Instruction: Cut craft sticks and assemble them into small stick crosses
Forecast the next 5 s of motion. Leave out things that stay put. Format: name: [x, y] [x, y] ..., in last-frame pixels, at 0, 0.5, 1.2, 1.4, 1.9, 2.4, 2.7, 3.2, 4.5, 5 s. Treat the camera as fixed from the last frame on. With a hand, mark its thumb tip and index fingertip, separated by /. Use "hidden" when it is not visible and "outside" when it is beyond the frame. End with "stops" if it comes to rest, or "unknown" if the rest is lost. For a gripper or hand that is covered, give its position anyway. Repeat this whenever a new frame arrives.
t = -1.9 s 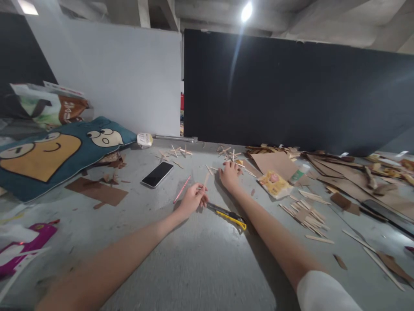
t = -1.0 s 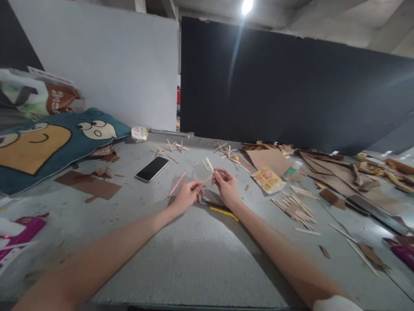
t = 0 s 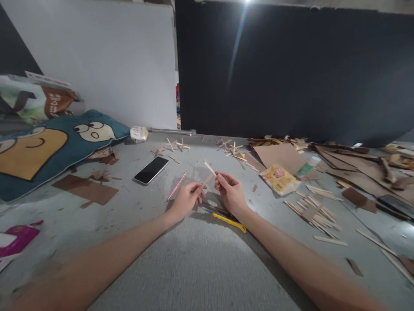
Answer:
yellow and black utility knife: [226, 219] [226, 219] [212, 228] stops
wooden craft stick: [211, 170] [208, 173] [213, 172] [213, 173] [210, 175] [204, 180] [203, 180] [203, 179] [205, 181] [206, 183]
left hand: [207, 185]/[206, 191] [208, 185]/[206, 192] [209, 187]/[207, 194] [209, 187]/[208, 193] [208, 186]/[207, 194] [209, 185]/[207, 194] [209, 185]/[207, 193] [209, 185]/[208, 190] [196, 174]/[203, 183] [206, 184]/[201, 178]
right hand: [218, 176]/[215, 174] [216, 179]/[213, 178] [219, 177]/[218, 177] [219, 178]/[217, 177] [216, 178]/[215, 182] [211, 183]/[209, 185] [211, 184]/[208, 183] [211, 184]/[208, 182] [211, 185]/[208, 185] [210, 187]/[205, 186]

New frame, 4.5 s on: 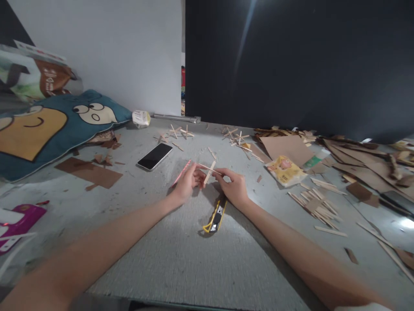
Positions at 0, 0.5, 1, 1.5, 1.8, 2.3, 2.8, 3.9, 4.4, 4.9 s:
wooden craft stick: [212, 154] [212, 154] [212, 154] [212, 154] [206, 154] [210, 157] [213, 157] [215, 161] stops
left hand: [200, 161]/[207, 171] [211, 171]/[204, 166] [211, 174]/[209, 169] [206, 172]/[199, 161] [206, 171]/[204, 169] [207, 169]/[201, 170] [208, 171]/[204, 169] [209, 176]/[208, 175] stops
right hand: [214, 173]/[212, 173] [214, 175]/[209, 174] [214, 176]/[209, 173] [213, 155]/[216, 152] [210, 156]/[214, 156] [216, 160]/[218, 159] [214, 158]/[216, 162] [220, 167]/[217, 168] stops

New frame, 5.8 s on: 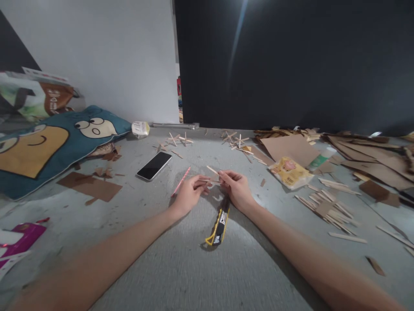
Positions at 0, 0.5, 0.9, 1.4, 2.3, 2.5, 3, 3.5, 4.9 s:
left hand: [210, 185]/[211, 181] [207, 184]/[206, 173] [209, 182]/[206, 172] [209, 182]/[208, 178] [210, 182]/[208, 178] [210, 182]/[208, 178] [207, 182]/[207, 179] [202, 187]/[204, 179] [210, 180]/[205, 178]
right hand: [219, 172]/[218, 177] [219, 171]/[219, 177] [221, 169]/[220, 176] [223, 172]/[217, 170] [221, 176]/[215, 170] [221, 177]/[214, 169] [221, 179]/[213, 171] [221, 185]/[213, 182] [215, 185]/[213, 185]

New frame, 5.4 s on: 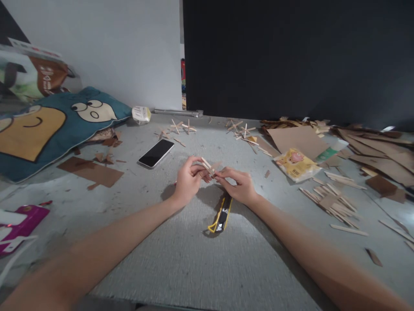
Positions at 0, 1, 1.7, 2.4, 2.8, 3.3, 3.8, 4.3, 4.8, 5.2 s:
left hand: [210, 168]/[203, 163] [206, 169]/[199, 160] [205, 169]/[199, 159] [208, 169]/[203, 162] [212, 173]/[208, 165] [214, 169]/[208, 168] [217, 169]/[210, 173] [216, 170]/[207, 173] [219, 173]/[208, 177] [219, 173]/[208, 175]
right hand: [217, 178]/[214, 179] [214, 180]/[218, 183] [214, 179]/[215, 182] [216, 176]/[214, 176] [219, 169]/[217, 172] [216, 172]/[212, 173] [216, 173]/[210, 173] [217, 172]/[212, 173] [218, 172]/[214, 174] [217, 173]/[210, 171]

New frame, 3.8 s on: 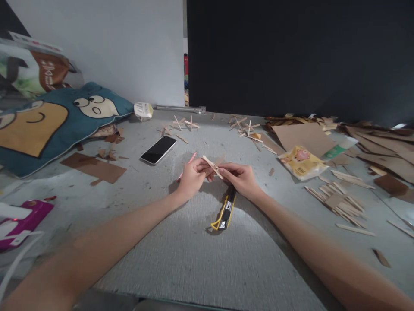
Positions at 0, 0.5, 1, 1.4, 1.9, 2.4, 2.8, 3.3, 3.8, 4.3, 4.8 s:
wooden craft stick: [212, 167] [212, 168] [213, 171] [214, 169] [216, 172] [216, 172] [222, 167] [223, 169] [218, 164] [216, 163] [220, 165]
wooden craft stick: [211, 165] [210, 166] [211, 170] [210, 167] [212, 168] [213, 167] [220, 171] [222, 174] [217, 170] [217, 168] [220, 171]
wooden craft stick: [214, 166] [217, 167] [219, 166] [218, 163] [221, 164] [221, 165] [219, 163] [221, 166] [219, 158] [228, 153] [226, 152]
left hand: [220, 166]/[213, 170] [219, 167]/[210, 170] [222, 170]/[211, 174] [222, 170]/[211, 172] [222, 172]/[215, 174] [223, 172]/[216, 174] [224, 175]/[217, 166] [225, 176]/[217, 167] [220, 171]/[213, 164] [219, 169]/[211, 164] [222, 172]/[214, 167]
right hand: [219, 170]/[213, 170] [220, 169]/[215, 170] [221, 169]/[217, 171] [220, 170]/[213, 168] [220, 176]/[213, 169] [221, 175]/[213, 167] [223, 172]/[215, 171] [221, 175]/[215, 175] [225, 165]/[222, 167] [237, 153]/[233, 161] [236, 154]/[232, 159]

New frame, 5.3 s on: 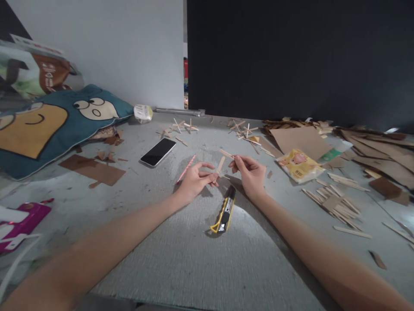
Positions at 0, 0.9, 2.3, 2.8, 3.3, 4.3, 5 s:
yellow and black utility knife: [225, 212] [225, 212] [225, 212] [225, 212] [225, 211] [240, 177] [233, 189]
wooden craft stick: [219, 168] [220, 167] [203, 165] stops
wooden craft stick: [219, 175] [218, 175] [206, 163] stops
wooden craft stick: [226, 154] [225, 155] [219, 162] [221, 167] [208, 166] [210, 163] [215, 170]
left hand: [221, 175]/[213, 170] [221, 175]/[213, 170] [201, 171]/[205, 162] [219, 174]/[219, 181] [216, 170]/[210, 171] [212, 171]/[211, 165] [222, 176]/[223, 171]
right hand: [236, 157]/[232, 161] [233, 159]/[229, 161] [226, 163]/[223, 164] [224, 163]/[223, 163] [240, 196]/[228, 194] [237, 181]/[233, 176] [234, 192]/[223, 178]

